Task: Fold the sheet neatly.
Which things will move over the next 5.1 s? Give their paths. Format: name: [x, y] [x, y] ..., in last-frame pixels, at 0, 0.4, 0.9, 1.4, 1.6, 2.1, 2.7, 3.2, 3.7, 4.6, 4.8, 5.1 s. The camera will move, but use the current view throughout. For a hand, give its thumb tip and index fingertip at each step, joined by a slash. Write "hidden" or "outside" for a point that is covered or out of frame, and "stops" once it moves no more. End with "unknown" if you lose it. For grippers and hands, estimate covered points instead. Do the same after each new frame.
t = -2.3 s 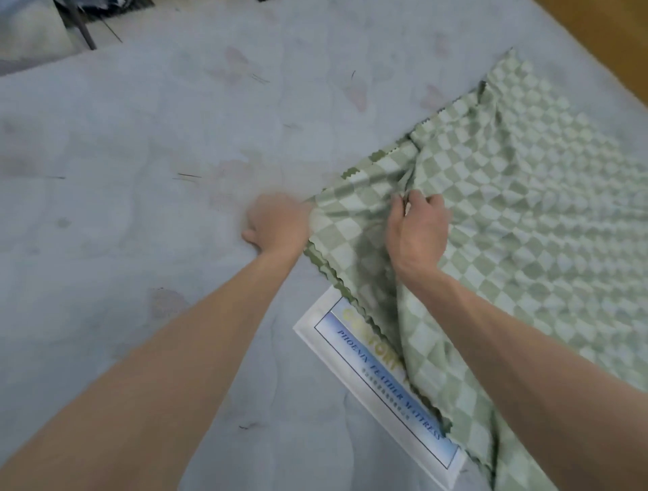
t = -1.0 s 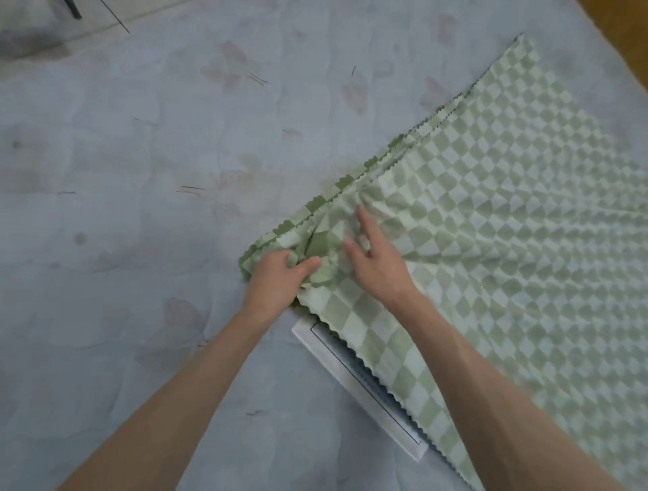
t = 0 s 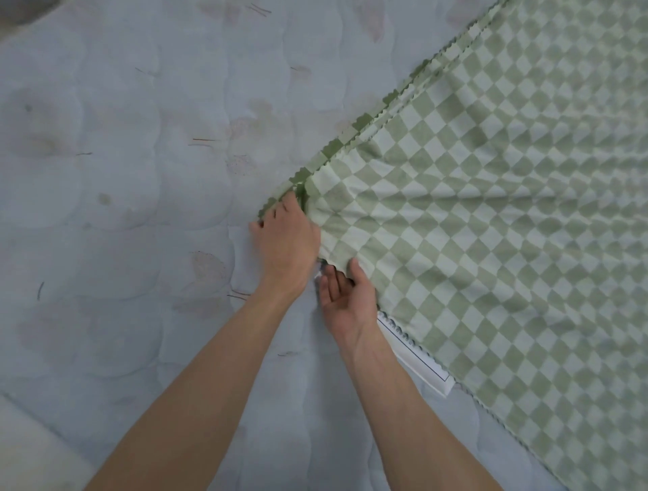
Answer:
green and white checkered sheet: [537, 192] [529, 217] [531, 212] [544, 221] [547, 222] [548, 237] [538, 245] [532, 257] [526, 275] [558, 319] [550, 314] [563, 320]
left hand: [308, 220]/[287, 195] [316, 210]/[284, 205] [296, 213]/[283, 205] [318, 192]/[310, 189] [307, 189]/[301, 187] [310, 183]/[304, 181] [285, 216]/[274, 221] [281, 215]/[273, 220] [276, 214]/[261, 213] [444, 422]/[467, 388] [468, 413]/[473, 369] [493, 383]/[477, 367]
right hand: [344, 259]/[335, 260] [351, 259]/[338, 261] [377, 267]/[361, 272] [389, 271]/[376, 274] [415, 279]/[398, 282] [431, 284]/[404, 279] [404, 325]/[373, 316] [463, 343]/[454, 355] [440, 372]/[438, 366] [502, 419]/[493, 410] [551, 448]/[540, 434] [578, 457]/[583, 445]

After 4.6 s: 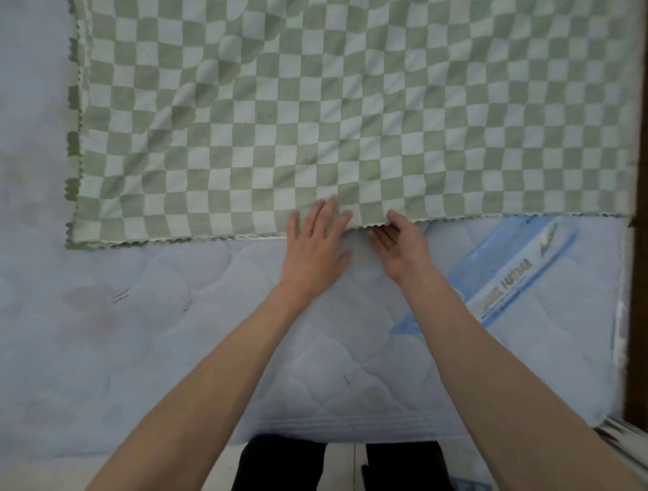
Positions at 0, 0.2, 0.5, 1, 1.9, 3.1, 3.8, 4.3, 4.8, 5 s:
green and white checkered sheet: [354, 91] [347, 94] [359, 88] [381, 91] [412, 104] [426, 86] [443, 95] [457, 60] outside outside
left hand: [345, 253]/[340, 215] [367, 230]/[347, 194] [361, 191]/[352, 189] [387, 197]/[375, 186] [433, 220]/[421, 201] [418, 217]/[434, 186] [432, 285]/[436, 251] [484, 298]/[477, 255] [350, 255]/[334, 250] [203, 259]/[205, 262]
right hand: [387, 213]/[383, 211] [437, 200]/[427, 197] [471, 186]/[470, 172] [473, 210]/[474, 196] [494, 210]/[496, 204] [556, 184]/[549, 190] [646, 246]/[613, 238] outside outside outside

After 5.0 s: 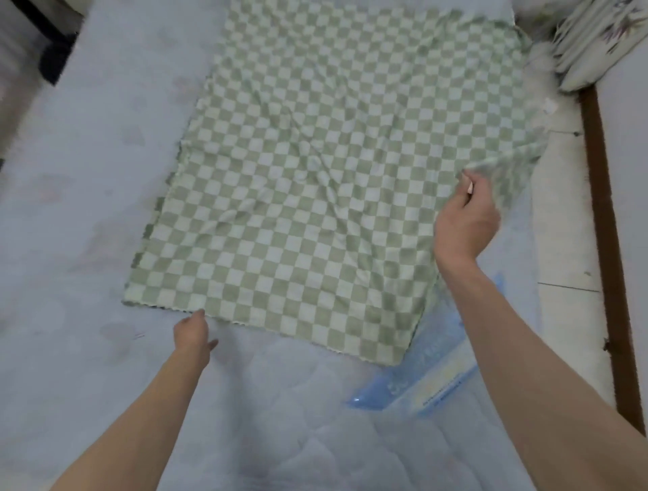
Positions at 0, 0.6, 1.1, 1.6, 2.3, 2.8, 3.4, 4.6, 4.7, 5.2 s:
green and white checkered sheet: [329, 157] [199, 169] [180, 183] [177, 197] [200, 215] [228, 219] [241, 197] hidden hidden hidden
left hand: [204, 314]/[205, 317] [139, 286]/[135, 292] [128, 297]/[133, 296] [125, 306]/[134, 303] [110, 322]/[132, 313] [125, 309]/[132, 307] [126, 308]/[128, 309] unknown
right hand: [473, 182]/[464, 175] [122, 278]/[114, 273] [108, 281]/[110, 265] [105, 271]/[110, 263] [100, 317]/[117, 303] [261, 335]/[284, 342] [327, 339]/[333, 349] unknown

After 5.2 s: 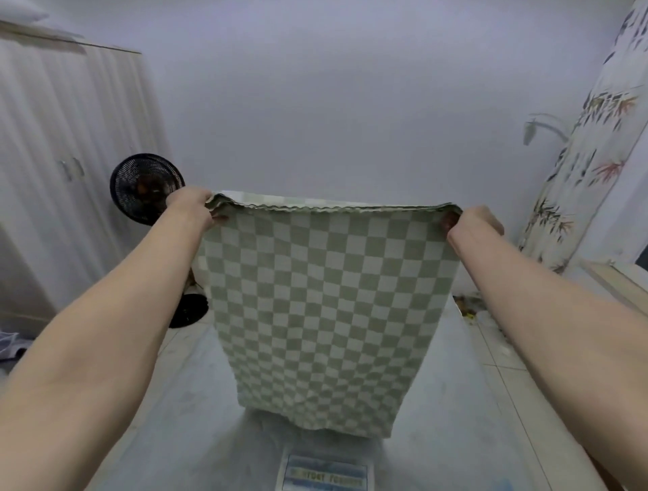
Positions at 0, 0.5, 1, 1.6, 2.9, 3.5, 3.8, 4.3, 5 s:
green and white checkered sheet: [324, 319] [309, 471] [310, 419] [336, 233] outside outside [331, 490] outside outside
left hand: [208, 199]/[214, 193] outside [259, 333]/[256, 337] [232, 144]/[238, 144] outside [250, 453]/[248, 454] [266, 412]/[265, 414] [273, 409]/[276, 408] [293, 424]/[286, 402]
right hand: [473, 219]/[469, 220] outside [387, 347]/[385, 347] [459, 166]/[459, 159] outside [433, 480]/[429, 488] [417, 429]/[416, 438] [403, 417]/[402, 428] [387, 433]/[391, 423]

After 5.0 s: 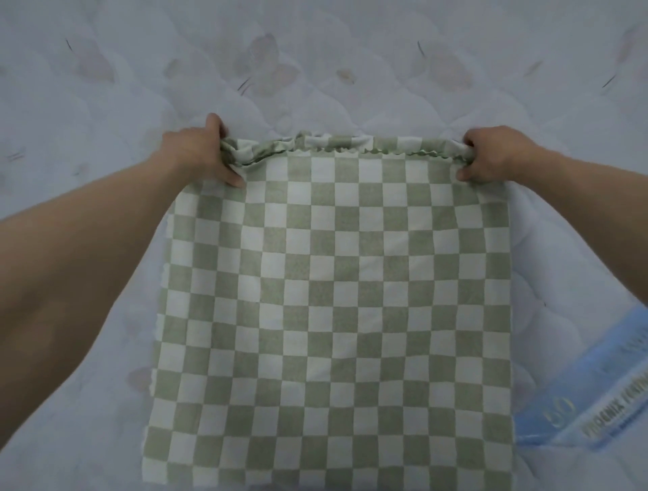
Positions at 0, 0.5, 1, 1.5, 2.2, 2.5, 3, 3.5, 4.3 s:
green and white checkered sheet: [334, 309] [338, 212] hidden [352, 378] [359, 377] [353, 359] [350, 352] [349, 363] [350, 386]
left hand: [244, 185]/[217, 140] [160, 22]/[124, 8] unknown
right hand: [458, 178]/[469, 153] [568, 9]/[578, 12] unknown

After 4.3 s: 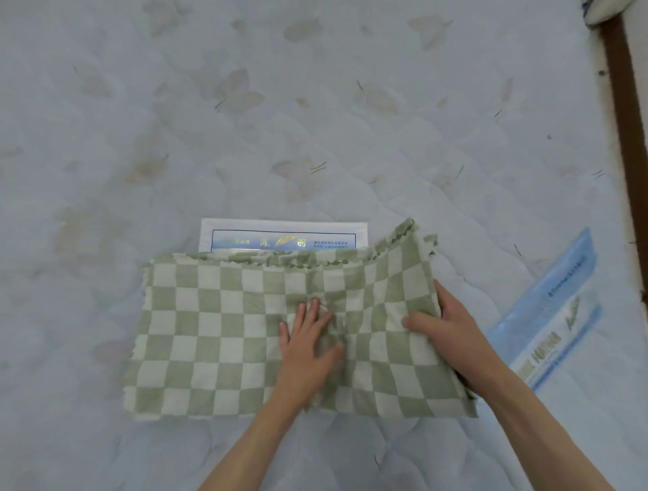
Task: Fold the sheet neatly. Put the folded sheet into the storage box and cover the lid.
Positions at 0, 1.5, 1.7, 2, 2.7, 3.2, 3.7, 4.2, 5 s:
green and white checkered sheet: [294, 334] [208, 336] [190, 334] [190, 335] [207, 347] outside outside outside outside
left hand: [343, 342]/[333, 309] outside/[330, 454] [192, 373]/[168, 337] [157, 349]/[137, 311] [175, 340]/[151, 337] outside outside outside outside
right hand: [405, 320]/[399, 284] [125, 322]/[161, 295] [183, 330]/[197, 295] [244, 317]/[260, 281] [249, 355]/[280, 343] outside outside outside outside

